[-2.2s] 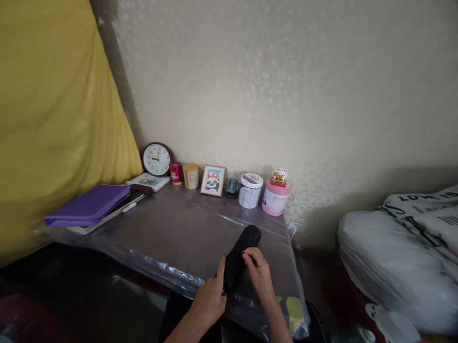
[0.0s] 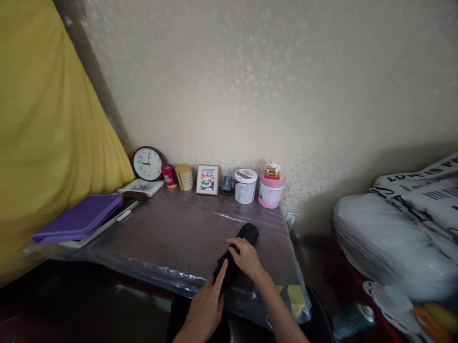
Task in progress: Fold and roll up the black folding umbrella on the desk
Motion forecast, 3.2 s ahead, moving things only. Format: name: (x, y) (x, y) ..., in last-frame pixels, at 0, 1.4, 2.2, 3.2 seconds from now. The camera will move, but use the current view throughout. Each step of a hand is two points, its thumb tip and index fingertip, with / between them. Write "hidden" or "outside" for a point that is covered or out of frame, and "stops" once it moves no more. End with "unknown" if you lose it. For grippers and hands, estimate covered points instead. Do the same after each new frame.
left hand: (219, 294)/(224, 263) (218, 291)/(223, 263) (221, 284)/(216, 258) (207, 275)/(205, 248)
right hand: (232, 248)/(225, 243) (265, 257)/(260, 258) (267, 259)/(263, 259) (266, 260)/(262, 261)

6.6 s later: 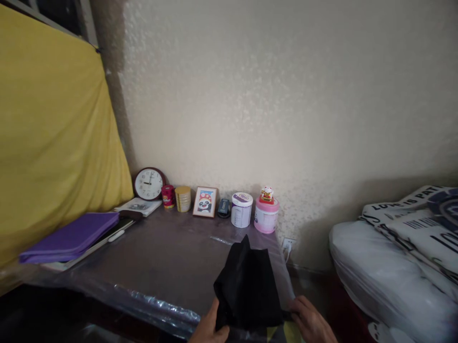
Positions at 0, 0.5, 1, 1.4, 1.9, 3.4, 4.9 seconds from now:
left hand: (226, 328)/(227, 290) (226, 331)/(222, 287) (220, 333)/(219, 291) (220, 331)/(216, 291) (222, 332)/(230, 294) (225, 331)/(220, 291) (227, 327)/(218, 294)
right hand: (293, 310)/(287, 310) (246, 267)/(235, 255) (232, 253)/(226, 253) (228, 258)/(223, 259) (227, 258)/(222, 259) (260, 244)/(259, 241) (227, 262)/(232, 252)

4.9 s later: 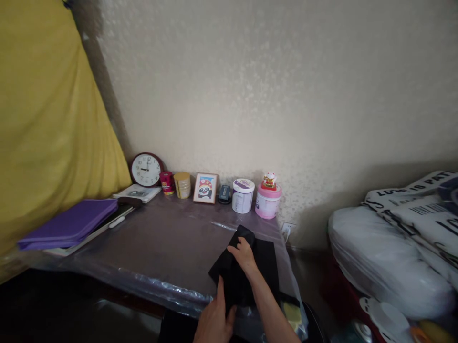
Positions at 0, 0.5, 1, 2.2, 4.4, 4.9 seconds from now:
left hand: (231, 306)/(221, 276) (229, 312)/(233, 275) (229, 310)/(226, 278) (229, 308)/(226, 283) (229, 303)/(221, 274) (228, 305)/(228, 273)
right hand: (229, 246)/(234, 237) (227, 247)/(230, 240) (226, 268)/(219, 270) (216, 273)/(210, 283) (228, 240)/(232, 234) (229, 239)/(230, 236)

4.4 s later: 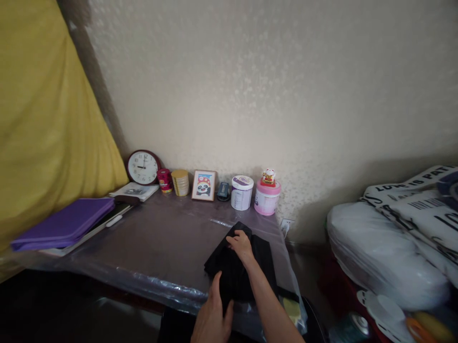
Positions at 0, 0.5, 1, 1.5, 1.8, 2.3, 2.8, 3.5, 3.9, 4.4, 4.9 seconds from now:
right hand: (228, 237)/(231, 232) (229, 236)/(229, 233) (230, 261)/(224, 255) (230, 235)/(227, 231) (213, 267)/(209, 275) (277, 261)/(275, 259) (271, 254)/(269, 256) (261, 236)/(257, 236) (236, 228)/(235, 226) (231, 233)/(233, 228) (229, 242)/(225, 236)

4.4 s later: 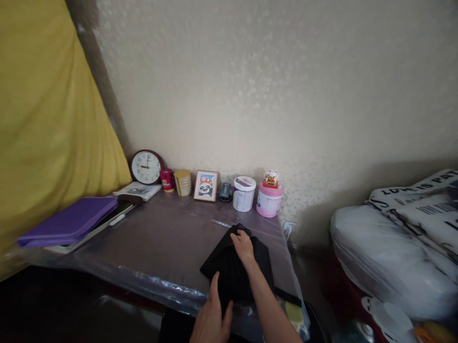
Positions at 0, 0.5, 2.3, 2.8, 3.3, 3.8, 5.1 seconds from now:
black folding umbrella: (235, 267) (236, 264) (274, 263) (259, 266) (249, 269) (253, 267) (249, 266)
left hand: (228, 300)/(218, 272) (225, 304)/(227, 270) (247, 315)/(239, 271) unknown
right hand: (233, 234)/(235, 230) (230, 244)/(227, 237) unknown

